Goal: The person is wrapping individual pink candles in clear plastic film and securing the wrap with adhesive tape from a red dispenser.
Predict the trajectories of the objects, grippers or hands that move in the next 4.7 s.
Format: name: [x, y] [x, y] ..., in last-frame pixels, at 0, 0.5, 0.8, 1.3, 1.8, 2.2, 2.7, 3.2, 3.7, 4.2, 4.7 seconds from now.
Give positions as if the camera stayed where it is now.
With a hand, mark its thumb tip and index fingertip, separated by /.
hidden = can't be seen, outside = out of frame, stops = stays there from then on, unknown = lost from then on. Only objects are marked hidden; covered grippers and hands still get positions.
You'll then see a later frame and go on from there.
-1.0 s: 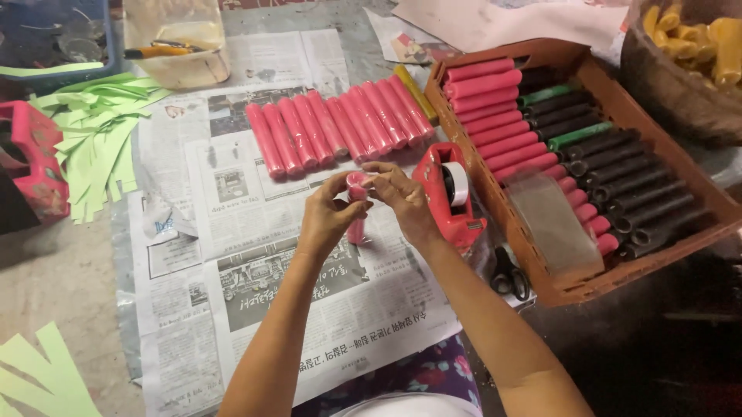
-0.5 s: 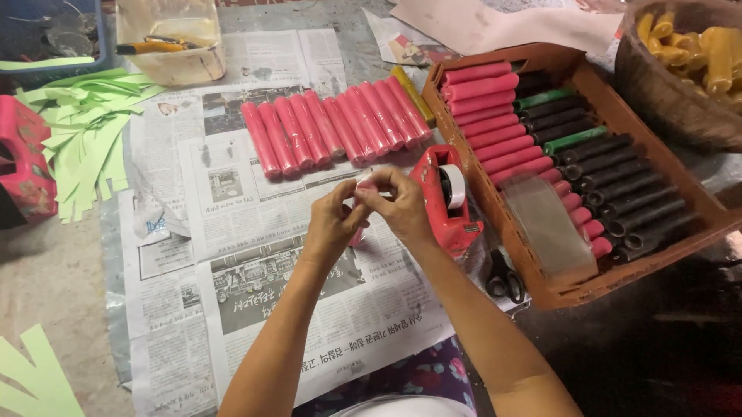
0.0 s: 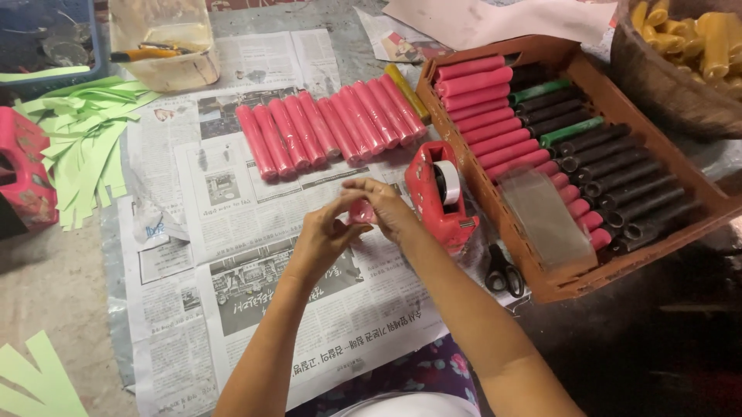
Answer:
pink candle in clear film: [361, 214] [381, 205] [349, 206] [348, 209] [349, 209] [354, 210] [355, 206] [349, 206] [351, 208] [366, 208] [351, 213]
piece of clear tape: hidden hidden hidden hidden hidden [459, 206] [441, 271] [363, 175] [354, 173] hidden hidden
left hand: [369, 227]/[365, 197] [377, 271]/[385, 245] [347, 236]/[328, 208] [344, 189]/[339, 173] [364, 206]/[347, 179] [367, 208]/[351, 183] [368, 198]/[352, 176] [363, 197]/[350, 173] [365, 194]/[354, 171] [378, 221]/[355, 179] [364, 215]/[352, 191]
right hand: [346, 192]/[343, 185] [390, 196]/[369, 204] [341, 223]/[348, 207] [337, 224]/[344, 211] [455, 193]/[459, 187] [463, 206]/[463, 205] [444, 262]/[444, 263] [378, 174]/[362, 180] [365, 175]/[358, 174] [356, 181]/[359, 169] [450, 184]/[449, 172]

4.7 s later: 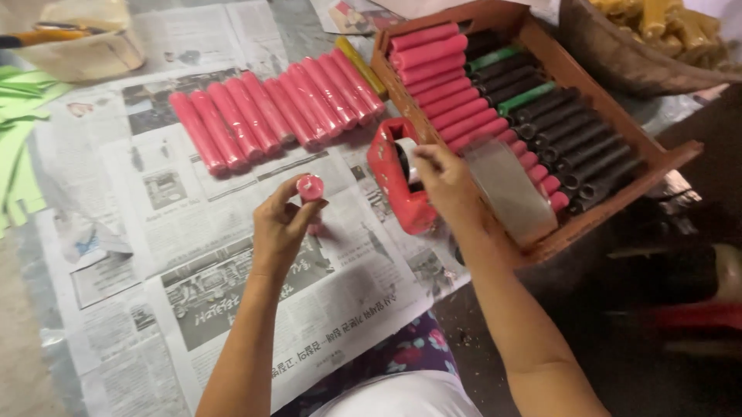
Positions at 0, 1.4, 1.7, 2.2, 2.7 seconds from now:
pink candle in clear film: [312, 203] [320, 203] [318, 199] [339, 192] [312, 189]
left hand: [327, 203]/[311, 179] [332, 192]/[311, 172] [341, 201]/[309, 160] [352, 203]/[344, 186] [312, 182]/[298, 162]
right hand: [413, 162]/[412, 150] [346, 187]/[331, 189] [331, 169]/[315, 174] [324, 171]/[339, 150] [324, 182]/[312, 184]

